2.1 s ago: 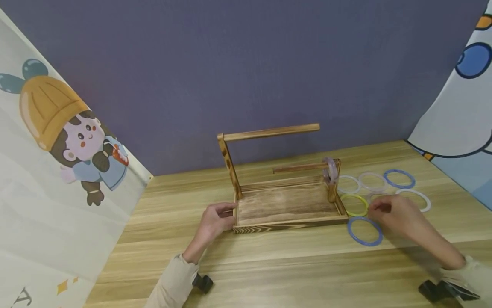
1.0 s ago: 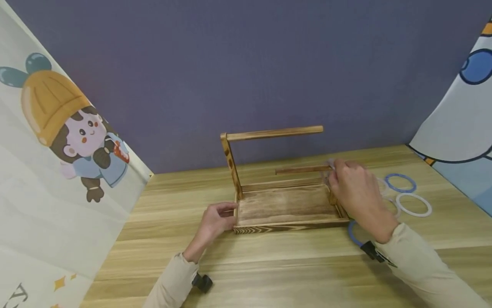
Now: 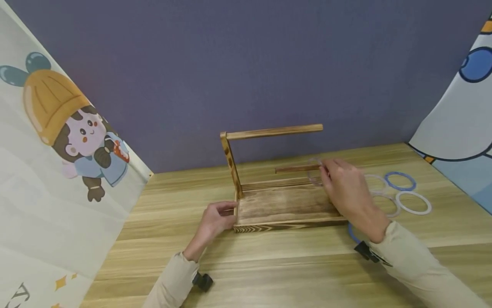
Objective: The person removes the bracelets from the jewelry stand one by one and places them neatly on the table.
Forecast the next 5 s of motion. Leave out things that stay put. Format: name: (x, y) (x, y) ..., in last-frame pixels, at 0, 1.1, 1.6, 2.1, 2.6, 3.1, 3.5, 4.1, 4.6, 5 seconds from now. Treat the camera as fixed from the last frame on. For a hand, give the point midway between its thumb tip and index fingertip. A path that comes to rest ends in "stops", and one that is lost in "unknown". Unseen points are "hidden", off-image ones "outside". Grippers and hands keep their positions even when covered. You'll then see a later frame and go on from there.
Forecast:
translucent pink bracelet: (317, 172) (286, 169) (274, 172) (286, 174) (317, 182) (347, 190) (370, 196) (387, 210) (396, 223) (400, 229)
right hand: (326, 169) (293, 163) (281, 166) (297, 168) (331, 176) (364, 182) (390, 189) (400, 201) (406, 211) (408, 218)

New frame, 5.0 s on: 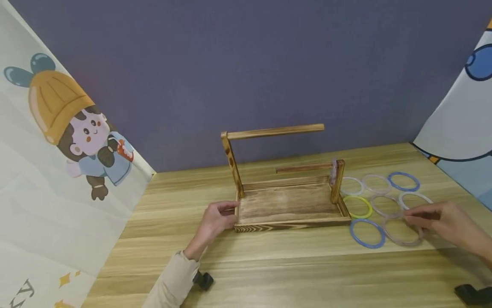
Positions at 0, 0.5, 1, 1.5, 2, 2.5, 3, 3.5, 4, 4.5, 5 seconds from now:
pale lilac bracelet: (334, 172) (334, 172) (334, 172) (334, 172) (334, 172) (334, 172) (334, 171) (331, 171) (327, 169) (319, 169) (307, 168)
right hand: (412, 219) (410, 224) (406, 224) (404, 223) (404, 217) (367, 185) (335, 167) (336, 167) (335, 165) (329, 166) (315, 164)

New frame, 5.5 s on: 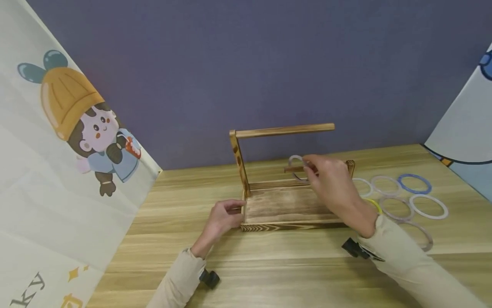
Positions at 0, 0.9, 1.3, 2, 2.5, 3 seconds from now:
pale lilac bracelet: (298, 169) (292, 168) (302, 170) (335, 174) (364, 182) (407, 194)
right hand: (306, 164) (301, 165) (313, 167) (351, 173) (384, 181) (432, 189)

